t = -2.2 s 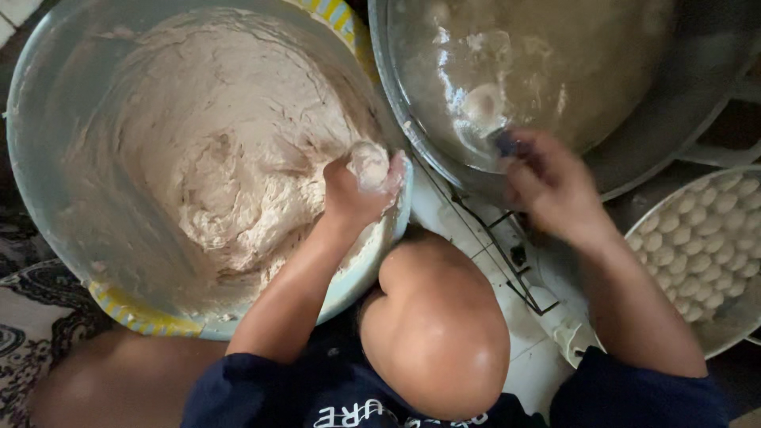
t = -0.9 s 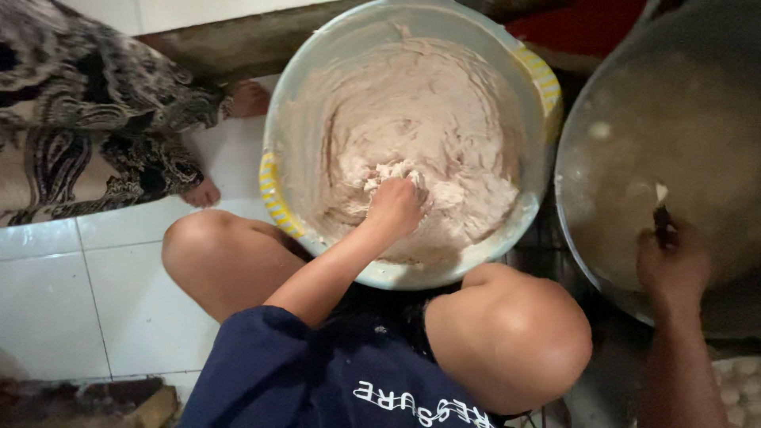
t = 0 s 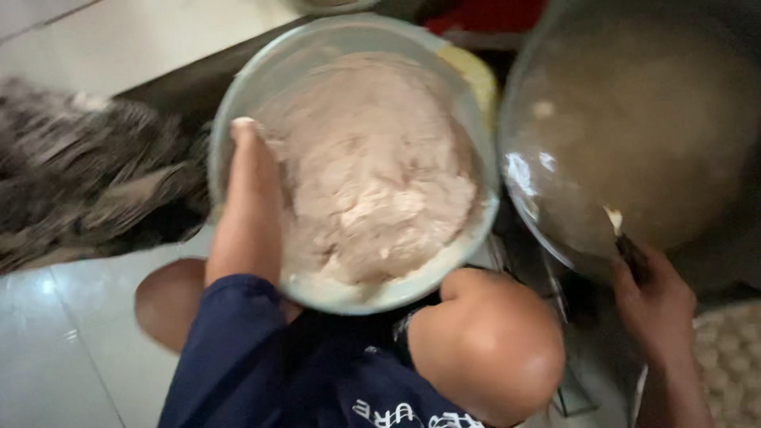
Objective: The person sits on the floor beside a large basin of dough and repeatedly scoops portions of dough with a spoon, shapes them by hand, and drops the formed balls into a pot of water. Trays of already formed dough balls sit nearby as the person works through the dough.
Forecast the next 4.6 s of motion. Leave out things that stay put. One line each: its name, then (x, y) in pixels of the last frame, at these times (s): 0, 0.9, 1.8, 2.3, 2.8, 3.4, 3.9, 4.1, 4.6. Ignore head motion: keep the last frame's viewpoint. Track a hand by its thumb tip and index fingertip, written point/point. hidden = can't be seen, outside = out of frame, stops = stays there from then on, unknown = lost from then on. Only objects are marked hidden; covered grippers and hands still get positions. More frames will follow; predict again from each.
small round spoon with black handle: (621, 238) (584, 209) (568, 220) (518, 236) (527, 229) (632, 205) (510, 237) (496, 238) (573, 212)
mass of pale sticky dough: (369, 172) (368, 159) stops
left hand: (245, 85)/(250, 117) (476, 198)/(460, 207) (475, 199)/(462, 190) (482, 217)/(468, 212) (463, 202)/(450, 186) (475, 199)/(474, 199) (482, 232)/(475, 216) (477, 221)/(471, 211) (472, 198)/(465, 198)
right hand: (618, 263)/(629, 246) (584, 241)/(594, 217) (567, 245)/(578, 214) (526, 266)/(529, 234) (535, 257)/(530, 228) (622, 230)/(637, 212) (524, 264)/(520, 240) (515, 266)/(501, 248) (579, 240)/(582, 222)

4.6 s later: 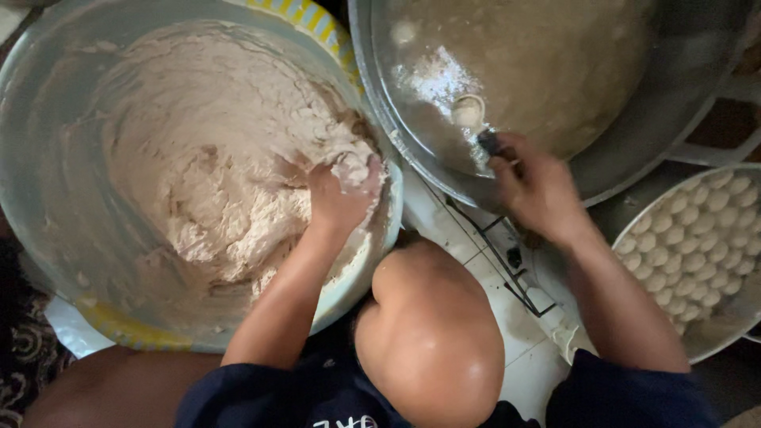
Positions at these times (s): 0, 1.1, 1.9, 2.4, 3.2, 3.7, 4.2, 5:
small round spoon with black handle: (484, 134) (448, 83) (417, 153) (421, 128) (399, 174) (451, 80) (403, 184) (519, 91)
left hand: (374, 158)/(367, 160) (371, 209)/(352, 187) (381, 152)/(366, 151) (370, 143)/(358, 144) (380, 155)/(376, 156) (372, 148)/(363, 150) (385, 169)/(381, 160) (378, 163)/(360, 154)
right hand: (498, 164)/(497, 140) (456, 114)/(455, 87) (446, 177)/(443, 154) (445, 159)/(437, 130) (421, 199)/(411, 166) (465, 110)/(460, 77) (424, 212)/(416, 172) (531, 125)/(546, 98)

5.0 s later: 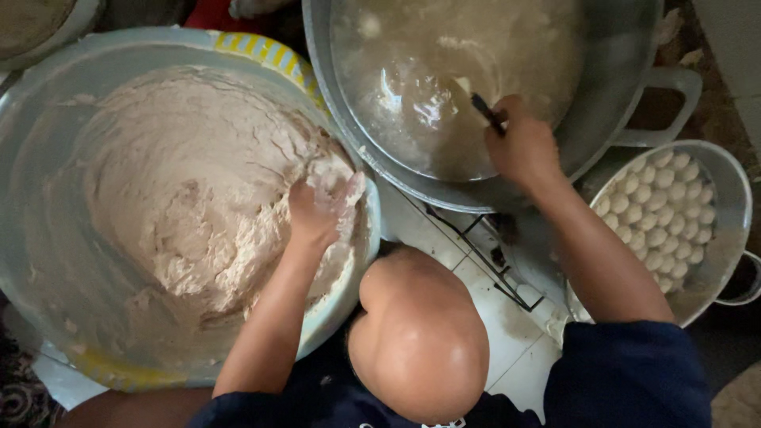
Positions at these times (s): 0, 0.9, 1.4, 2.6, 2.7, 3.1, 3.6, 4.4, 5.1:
small round spoon with black handle: (476, 101) (393, 205) (459, 151) (496, 127) (490, 125) (439, 160) (481, 147) (397, 201) (464, 149)
left hand: (354, 181)/(337, 174) (362, 184)/(355, 174) (361, 176)/(351, 178) (324, 119)/(288, 105) (337, 158)/(331, 127) (364, 181)/(355, 181) (327, 145)/(313, 149) (379, 198)/(368, 189) (362, 177)/(352, 190)
right hand: (491, 130)/(500, 105) (418, 224)/(405, 200) (472, 181)/(470, 157) (511, 151)/(511, 120) (506, 151)/(508, 121) (459, 187)/(455, 160) (494, 171)/(494, 138) (414, 225)/(407, 194) (473, 178)/(470, 152)

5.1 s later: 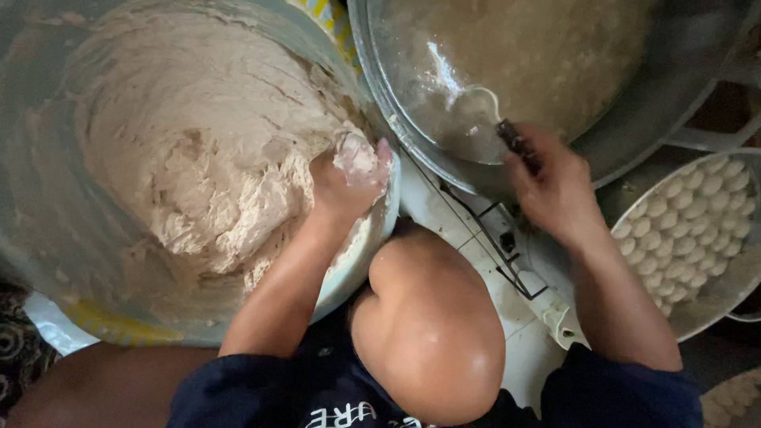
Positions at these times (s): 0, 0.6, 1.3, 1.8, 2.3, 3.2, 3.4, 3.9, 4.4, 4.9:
small round spoon with black handle: (501, 125) (416, 179) (519, 85) (425, 169) (457, 125) (405, 157) (424, 88) outside (420, 140) (397, 149)
left hand: (382, 143)/(369, 156) (371, 165)/(360, 150) (378, 158)/(381, 138) (392, 165)/(384, 156) (375, 138)/(357, 136) (359, 153)/(352, 147) (311, 164)/(252, 140) (352, 140)/(342, 123) (379, 135)/(357, 124) (374, 141)/(360, 126)
right hand: (505, 159)/(506, 129) (434, 203)/(425, 174) (525, 117)/(539, 86) (450, 198)/(441, 166) (475, 154)/(469, 124) (429, 181)/(417, 157) (446, 114)/(436, 95) (466, 31)/(477, 8) (449, 163)/(443, 148) (427, 175)/(413, 148)

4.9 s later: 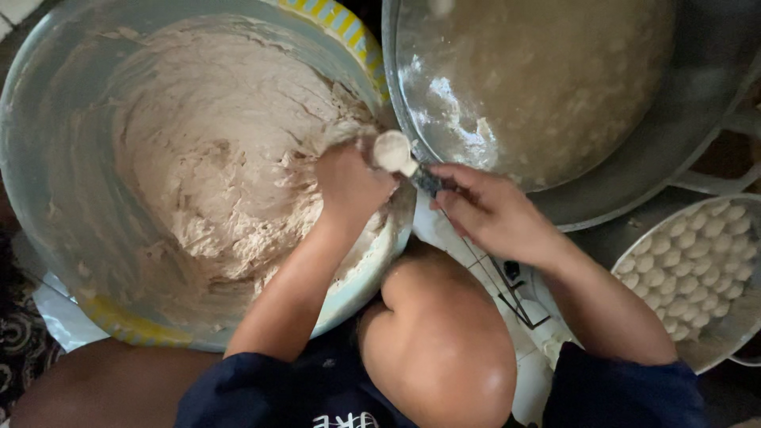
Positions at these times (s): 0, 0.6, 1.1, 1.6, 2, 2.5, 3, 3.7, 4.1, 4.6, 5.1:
small round spoon with black handle: (415, 171) (437, 150) (424, 164) (493, 117) (416, 192) (458, 66) (504, 51) (418, 200) (506, 146) (424, 198) (537, 125)
mass of pale sticky dough: (244, 152) (243, 153) (241, 156) (244, 155) (246, 156) (246, 159) (249, 156) (242, 153) (243, 156) (244, 155) (260, 166)
left hand: (392, 162)/(379, 147) (392, 151)/(376, 149) (390, 162)/(377, 153) (389, 155)/(374, 153) (400, 186)/(395, 161) (383, 174)/(335, 183) (392, 157)/(385, 152) (405, 187)/(391, 172) (389, 160)/(378, 156) (404, 184)/(397, 174) (241, 62)/(193, 75)
right hand: (442, 198)/(430, 171) (460, 178)/(456, 152) (446, 193)/(439, 156) (500, 148)/(500, 118) (434, 218)/(428, 182) (470, 97)/(474, 60) (509, 92)/(516, 64) (442, 225)/(428, 202) (517, 169)/(519, 139) (437, 221)/(433, 185) (545, 150)/(553, 115)

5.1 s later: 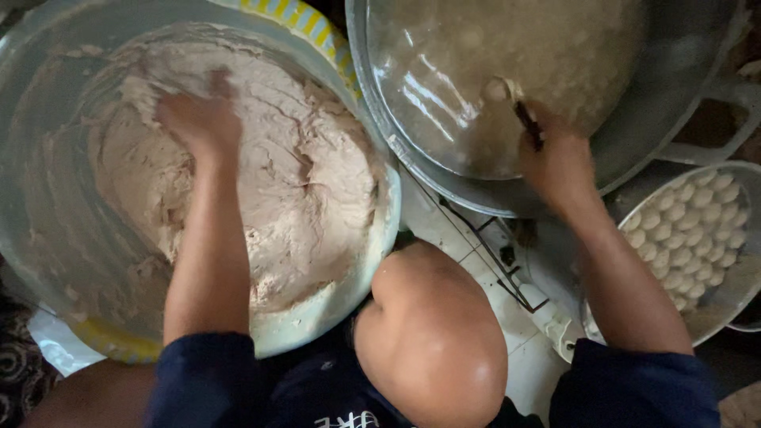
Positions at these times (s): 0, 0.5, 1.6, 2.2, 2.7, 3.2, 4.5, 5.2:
small round spoon with black handle: (518, 107) (531, 110) (475, 161) (412, 202) (498, 147) (418, 193) (411, 201) (447, 178)
mass of pale sticky dough: (244, 172) (233, 165) (227, 168) (224, 170) (224, 170) (227, 168) (229, 176) (231, 175)
left hand: (214, 69)/(167, 85) (356, 150)/(355, 132) (375, 166)/(362, 156) (398, 193)/(391, 180) (378, 168)/(370, 169) (395, 183)/(388, 177) (391, 188)/(381, 174) (383, 178)/(368, 167)
right hand: (528, 132)/(534, 96) (537, 142)/(547, 109) (490, 190)/(488, 153) (431, 228)/(423, 194) (511, 178)/(514, 144) (436, 220)/(429, 184) (430, 225)/(416, 195) (464, 202)/(462, 175)

